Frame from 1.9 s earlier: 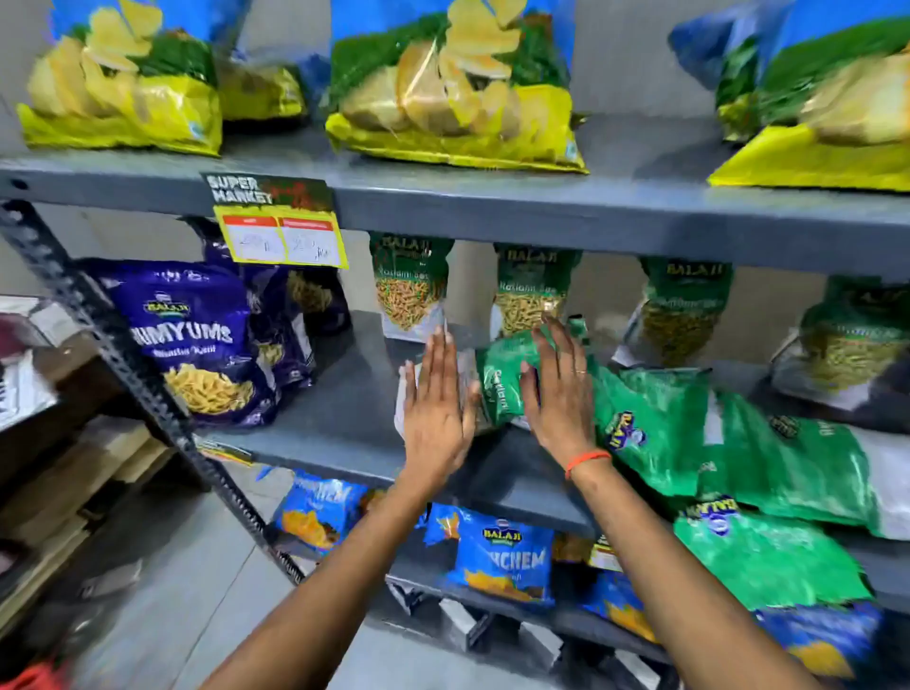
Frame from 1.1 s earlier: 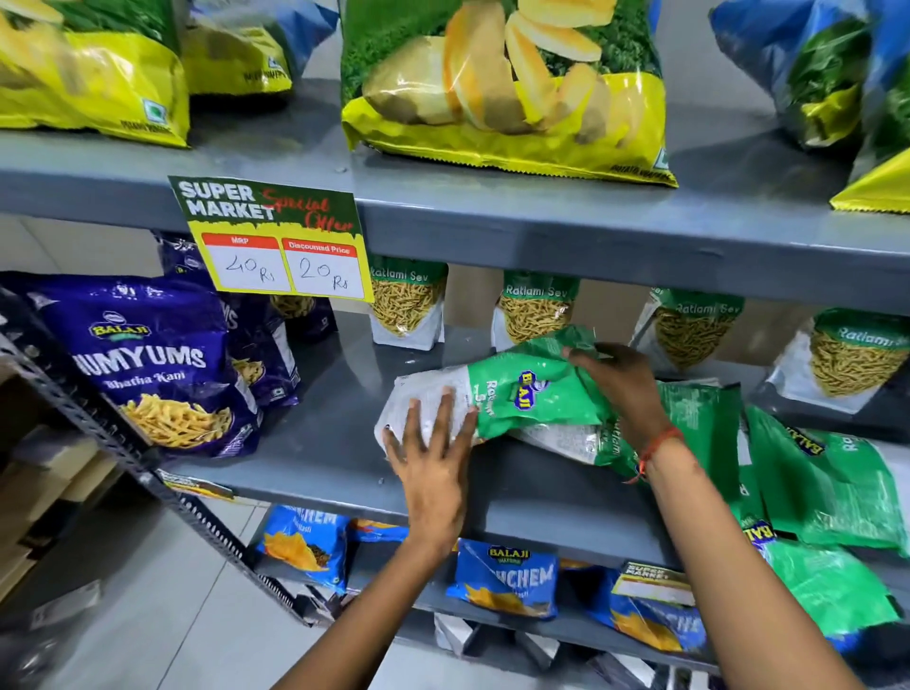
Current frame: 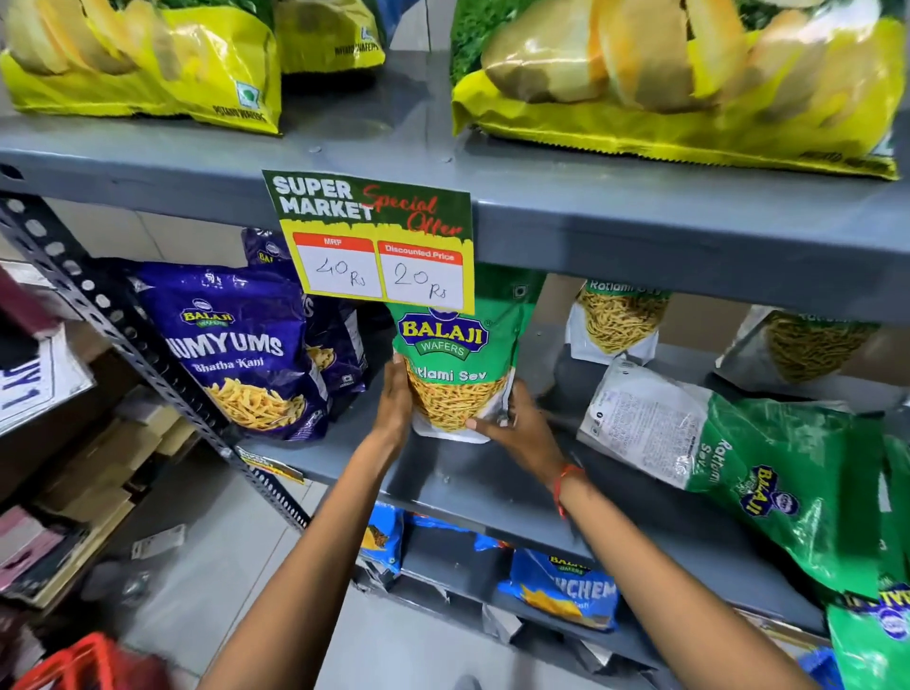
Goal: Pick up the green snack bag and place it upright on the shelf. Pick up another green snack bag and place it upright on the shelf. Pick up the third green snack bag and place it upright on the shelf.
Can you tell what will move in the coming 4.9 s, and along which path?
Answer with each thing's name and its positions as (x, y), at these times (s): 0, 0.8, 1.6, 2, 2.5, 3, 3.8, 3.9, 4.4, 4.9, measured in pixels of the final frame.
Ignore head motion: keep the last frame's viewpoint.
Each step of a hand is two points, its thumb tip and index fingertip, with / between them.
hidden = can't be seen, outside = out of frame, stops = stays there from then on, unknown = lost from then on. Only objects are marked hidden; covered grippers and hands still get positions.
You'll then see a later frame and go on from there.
green Balaji Ratlami Sev bag: (458, 356) (439, 351) stops
green Balaji Ratlami Sev bag: (732, 458) (723, 460) (696, 377) (650, 358) (634, 380) (639, 375) (649, 390) stops
green Balaji Ratlami Sev bag: (877, 605) (877, 605) (877, 605) (877, 605) (877, 605) outside outside outside outside outside
left hand: (398, 355)/(408, 357) (627, 466)/(593, 416) (614, 373)/(621, 389) (637, 407)/(627, 370) (616, 450)/(581, 403) (625, 485)/(583, 445) (781, 509)/(782, 483) (789, 490)/(805, 478) (793, 421)/(806, 423) (841, 463)/(793, 404)
right hand: (465, 428)/(486, 386) (718, 424)/(728, 400) (801, 353)/(776, 362) (679, 427)/(683, 375) (651, 471)/(668, 431) (833, 479)/(831, 435) outside/(906, 489) outside/(900, 486) outside (873, 479)/(861, 419)

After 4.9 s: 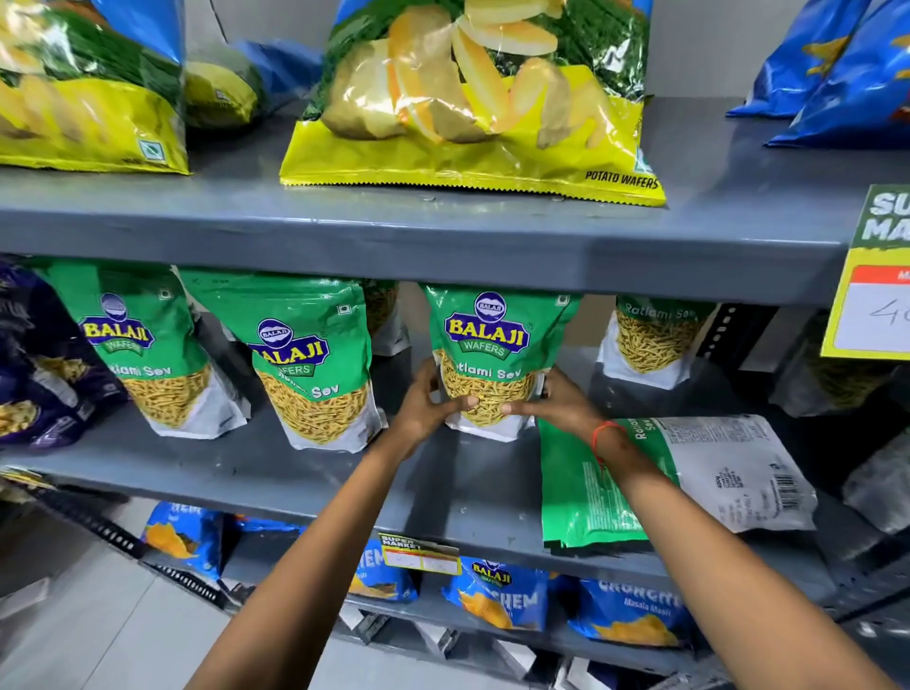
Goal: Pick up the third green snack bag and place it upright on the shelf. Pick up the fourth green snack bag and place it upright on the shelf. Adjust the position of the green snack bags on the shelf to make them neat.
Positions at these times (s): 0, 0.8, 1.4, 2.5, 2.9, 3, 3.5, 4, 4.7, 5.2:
green Balaji Ratlami Sev bag: (671, 477) (672, 486) (646, 470) (658, 378) (654, 404) (655, 409) (661, 404) (687, 401) (724, 410) (724, 410)
left hand: (474, 404)/(453, 363) (481, 461)/(455, 431) (553, 471)/(560, 481) (657, 403)/(645, 380) (659, 449)/(634, 413) (663, 453)/(639, 416) (652, 465)/(647, 420) (684, 462)/(662, 416) (557, 429)/(523, 425) (467, 445)/(442, 400)
right hand: (501, 414)/(514, 371) (566, 483)/(592, 450) (677, 542)/(663, 499) (732, 392)/(713, 379) (739, 431)/(715, 413) (739, 438)/(716, 421) (751, 437)/(724, 424) (754, 433)/(740, 429) (621, 438)/(633, 405) (487, 436)/(512, 409)

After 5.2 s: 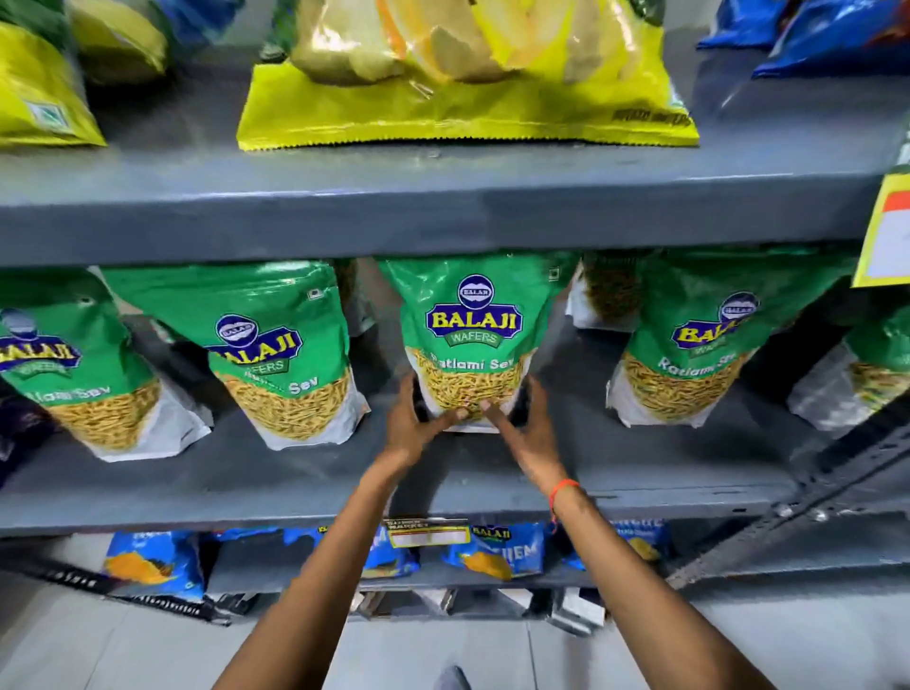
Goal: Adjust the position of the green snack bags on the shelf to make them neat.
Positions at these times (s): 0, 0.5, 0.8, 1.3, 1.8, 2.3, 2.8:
green Balaji Ratlami Sev bag: (473, 341) (489, 341) (496, 345) stops
left hand: (458, 415)/(425, 374) (457, 402)/(417, 373) (392, 396)/(319, 365) (291, 426)/(254, 385) (258, 412)/(241, 377) (82, 418)/(31, 409) (95, 427)/(76, 400)
right hand: (479, 404)/(502, 374) (517, 397)/(548, 370) (451, 406)/(463, 374) (300, 418)/(333, 382) (290, 405)/(359, 376) (146, 428)/(175, 391) (120, 441)/(163, 388)

